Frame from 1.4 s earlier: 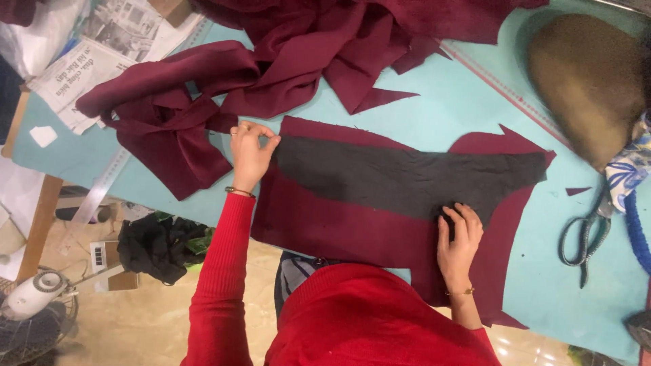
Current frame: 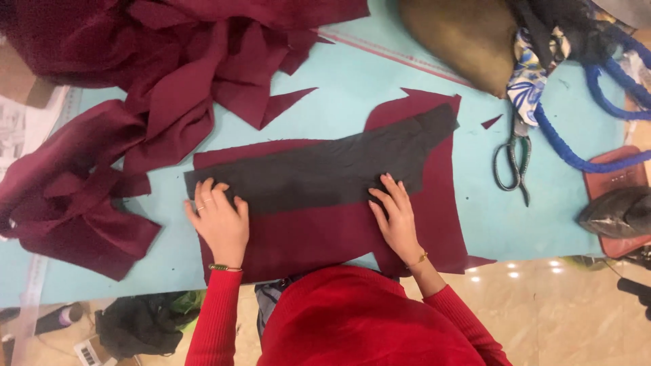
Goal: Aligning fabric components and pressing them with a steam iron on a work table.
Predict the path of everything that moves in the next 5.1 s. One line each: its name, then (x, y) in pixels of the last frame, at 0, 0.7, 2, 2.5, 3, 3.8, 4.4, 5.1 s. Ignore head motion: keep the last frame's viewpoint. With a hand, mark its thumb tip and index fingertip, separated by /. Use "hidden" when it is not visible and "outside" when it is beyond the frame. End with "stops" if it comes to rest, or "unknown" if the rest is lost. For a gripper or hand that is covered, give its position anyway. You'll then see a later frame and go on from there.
left hand: (238, 197)/(227, 190) (315, 219)/(301, 199) (279, 226)/(273, 210) (293, 241)/(290, 230) (250, 216)/(227, 206) (311, 230)/(304, 214) (309, 230)/(300, 216) (272, 218)/(255, 212)
right hand: (370, 202)/(369, 190) (395, 177)/(401, 160) (409, 142)/(420, 116) (407, 140)/(418, 112) (439, 125)/(446, 107) (448, 104)/(452, 107) (454, 116)/(457, 106) (393, 207)/(394, 199)

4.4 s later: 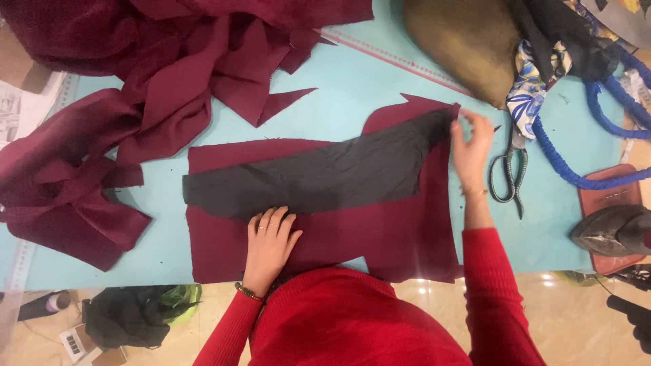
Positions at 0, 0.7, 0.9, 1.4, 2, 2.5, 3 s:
left hand: (300, 231)/(292, 217) (264, 217)/(247, 210) (257, 214)/(240, 213) (248, 215)/(233, 216) (268, 214)/(255, 187) (217, 175)/(205, 171) (202, 171)/(198, 168)
right hand: (451, 126)/(456, 115) (386, 213)/(387, 204) (394, 207)/(393, 199) (398, 203)/(395, 200) (397, 205)/(395, 201) (391, 207)/(393, 201) (384, 208)/(390, 196)

